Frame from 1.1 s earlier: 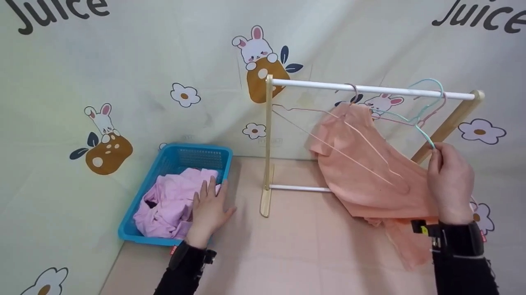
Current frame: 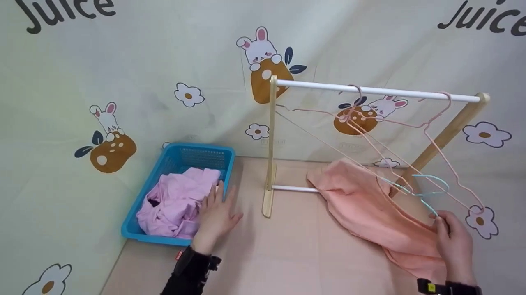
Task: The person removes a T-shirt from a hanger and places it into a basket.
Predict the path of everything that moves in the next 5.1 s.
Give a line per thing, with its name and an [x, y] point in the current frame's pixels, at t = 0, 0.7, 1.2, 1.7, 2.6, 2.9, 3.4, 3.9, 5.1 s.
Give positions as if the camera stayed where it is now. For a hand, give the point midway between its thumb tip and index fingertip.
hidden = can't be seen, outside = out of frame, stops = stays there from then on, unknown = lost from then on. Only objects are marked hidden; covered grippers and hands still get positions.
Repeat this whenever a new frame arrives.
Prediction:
peach T-shirt with green print: [380, 215] [360, 210] [338, 220] [335, 222] [335, 222] [331, 220] [334, 226] [327, 229] [323, 233]
light blue wire hanger: [421, 197] [374, 221] [340, 221] [338, 217] [353, 207] [334, 202] [347, 185] [361, 156] [342, 134]
right hand: [433, 218] [393, 233] [363, 227] [343, 223] [368, 215] [347, 206] [355, 185] [360, 150] [344, 121]

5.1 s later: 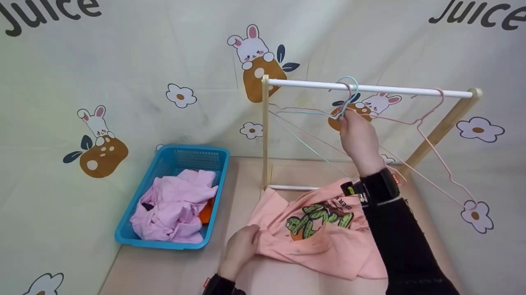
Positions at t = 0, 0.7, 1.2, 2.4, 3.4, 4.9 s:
peach T-shirt with green print: [321, 231] [320, 232] [320, 232] [321, 236] [245, 194] [187, 192]
light blue wire hanger: [337, 131] [338, 128] [336, 128] [323, 134] stops
left hand: [257, 236] [256, 238] [256, 237] [307, 237] [214, 183] [201, 197]
right hand: [338, 118] [341, 116] [337, 118] [326, 201] [357, 223] [356, 225]

